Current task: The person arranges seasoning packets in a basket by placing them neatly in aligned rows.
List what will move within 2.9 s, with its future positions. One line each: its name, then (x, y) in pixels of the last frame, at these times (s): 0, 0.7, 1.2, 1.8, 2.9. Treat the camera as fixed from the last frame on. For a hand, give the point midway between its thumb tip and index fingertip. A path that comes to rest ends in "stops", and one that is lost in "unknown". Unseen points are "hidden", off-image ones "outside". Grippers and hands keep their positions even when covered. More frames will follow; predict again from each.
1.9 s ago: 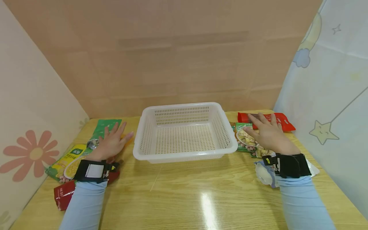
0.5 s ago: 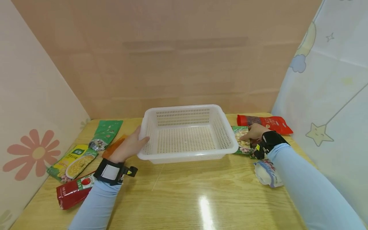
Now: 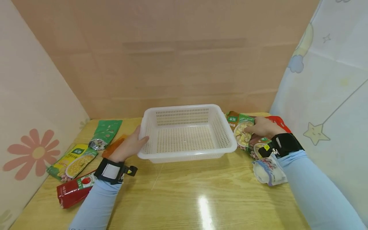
green and brown soup mix packet: (240, 130) (244, 114) (222, 115) (202, 119) (207, 115)
left hand: (149, 130) (146, 125) (196, 130) (193, 126) (166, 116)
right hand: (252, 134) (258, 119) (232, 119) (220, 115) (208, 105)

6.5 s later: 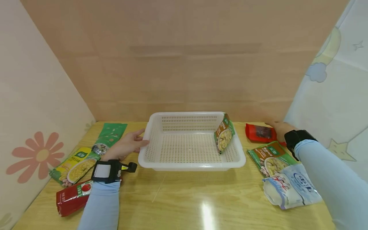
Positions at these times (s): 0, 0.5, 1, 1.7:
red dried chili bag: (269, 134) (267, 134) (272, 129) (277, 131)
left hand: (148, 135) (144, 134) (148, 137) (152, 127)
right hand: (279, 131) (272, 136) (269, 132) (272, 132)

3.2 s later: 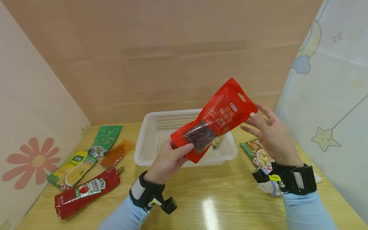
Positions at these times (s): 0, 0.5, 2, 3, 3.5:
red dried chili bag: (214, 120) (224, 128) (210, 115) (206, 121) (206, 120)
left hand: (196, 138) (204, 144) (145, 134) stops
right hand: (256, 109) (242, 117) (217, 108) (210, 113) (211, 114)

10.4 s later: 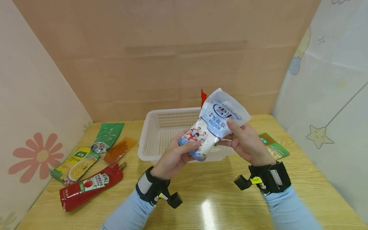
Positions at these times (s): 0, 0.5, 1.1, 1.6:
left hand: (202, 137) (205, 141) (208, 143) (200, 141)
right hand: (229, 117) (218, 124) (216, 126) (213, 117)

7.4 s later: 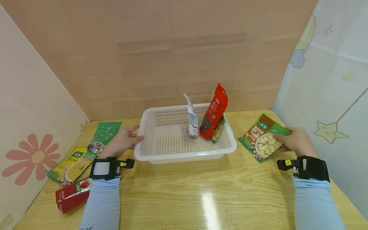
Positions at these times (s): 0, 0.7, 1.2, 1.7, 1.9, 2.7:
green and brown soup mix packet: (265, 137) (276, 122) (256, 127) (225, 142) (214, 148) (195, 156)
left hand: (143, 132) (137, 123) (170, 127) (203, 146) (204, 155) (183, 151)
right hand: (280, 135) (294, 115) (272, 118) (238, 132) (227, 138) (207, 160)

